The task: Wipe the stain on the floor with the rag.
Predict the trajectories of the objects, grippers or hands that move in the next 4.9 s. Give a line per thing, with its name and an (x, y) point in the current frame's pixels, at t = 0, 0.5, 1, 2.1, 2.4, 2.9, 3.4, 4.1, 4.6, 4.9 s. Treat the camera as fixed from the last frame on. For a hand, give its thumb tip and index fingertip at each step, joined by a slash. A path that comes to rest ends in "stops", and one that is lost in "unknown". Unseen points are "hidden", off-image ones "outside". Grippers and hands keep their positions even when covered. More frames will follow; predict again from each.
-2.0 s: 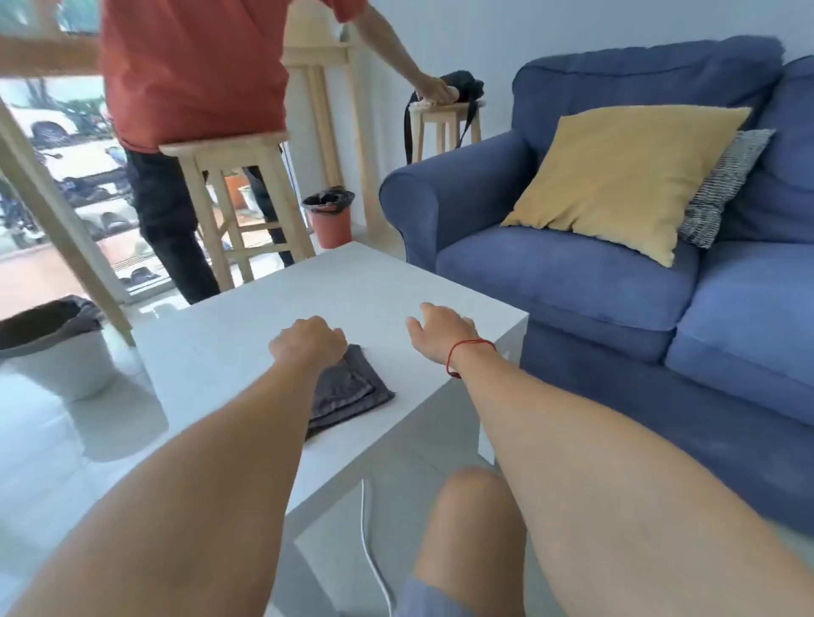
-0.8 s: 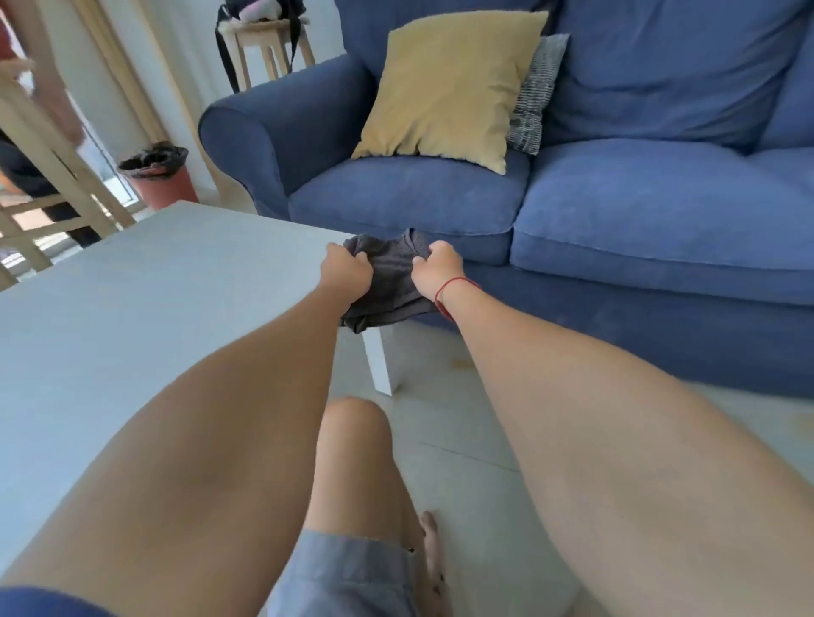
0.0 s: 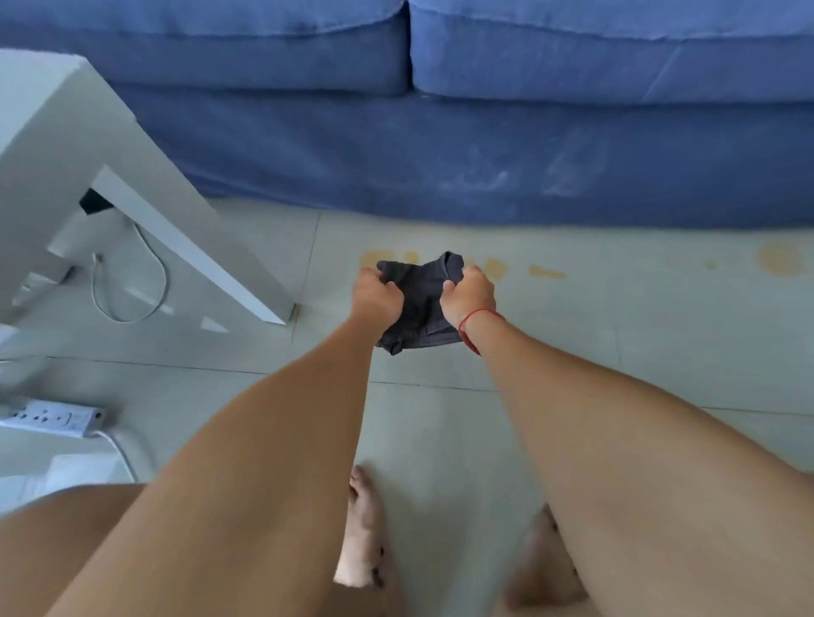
dark gray rag: (421, 302) (422, 320) (427, 322) (434, 316) (419, 281) (429, 311) (394, 270) (388, 267) (416, 286) (412, 281)
left hand: (386, 284)/(380, 278) (376, 294)/(354, 282) (356, 290)/(340, 271) (356, 291)/(341, 271) (356, 293)/(341, 272) (359, 292)/(332, 271) (353, 296)/(332, 272) stops
right hand: (450, 281)/(462, 276) (427, 302)/(447, 275) (403, 320)/(415, 295) (421, 312)/(417, 291) (399, 273)/(401, 254) (411, 308)/(413, 286) (363, 268)/(367, 248) (359, 266)/(360, 249) (389, 278)/(394, 259) (391, 278)/(394, 261)

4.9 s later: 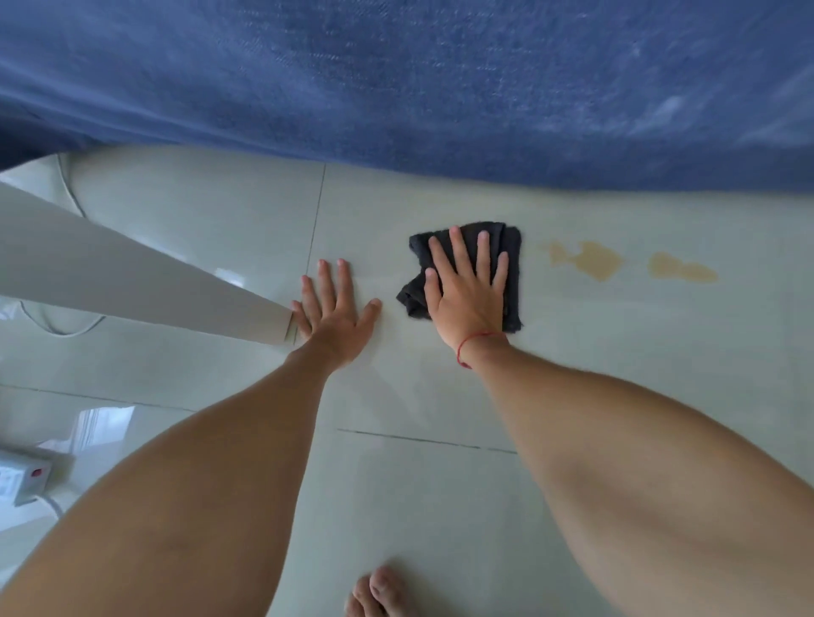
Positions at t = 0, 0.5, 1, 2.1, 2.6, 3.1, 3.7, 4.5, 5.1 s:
dark gray rag: (463, 276) (585, 347) (557, 277) (592, 323) (645, 284) (691, 335) (629, 321) (524, 300) (518, 279)
left hand: (375, 301)/(342, 261) (463, 278)/(441, 241) (463, 277)/(445, 239) (494, 268)/(470, 228) (523, 269)/(504, 229) (525, 267)/(505, 229) (521, 271)/(503, 228) (439, 268)/(431, 233) (407, 276)/(399, 241)
right hand: (433, 275)/(437, 246) (557, 332)/(560, 303) (519, 269)/(525, 239) (564, 327)/(563, 293) (604, 264)/(615, 235) (660, 316)/(682, 286) (582, 309)/(591, 276) (480, 305)/(478, 275) (468, 261)/(478, 232)

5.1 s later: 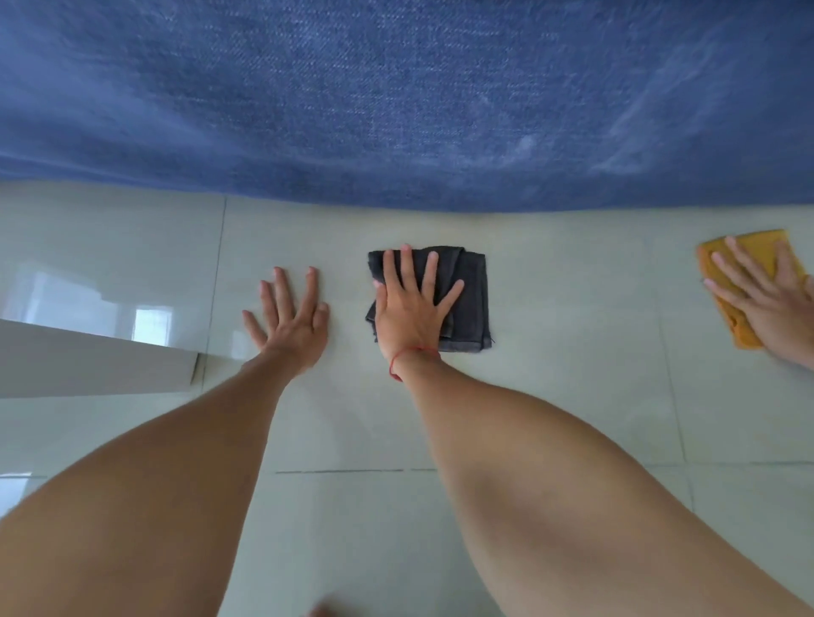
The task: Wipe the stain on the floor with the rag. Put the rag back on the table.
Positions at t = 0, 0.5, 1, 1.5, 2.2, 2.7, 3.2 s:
dark gray rag: (430, 299) (542, 341) (454, 302) (455, 301) (465, 322) hidden hidden
left hand: (321, 304)/(311, 269) (332, 301)/(316, 269) (332, 301)/(315, 268) (442, 284)/(406, 279) (440, 282)/(398, 265) unknown
right hand: (380, 285)/(389, 255) (507, 333)/(515, 304) (405, 286)/(416, 259) (469, 287)/(495, 293) (529, 269)/(527, 272) unknown

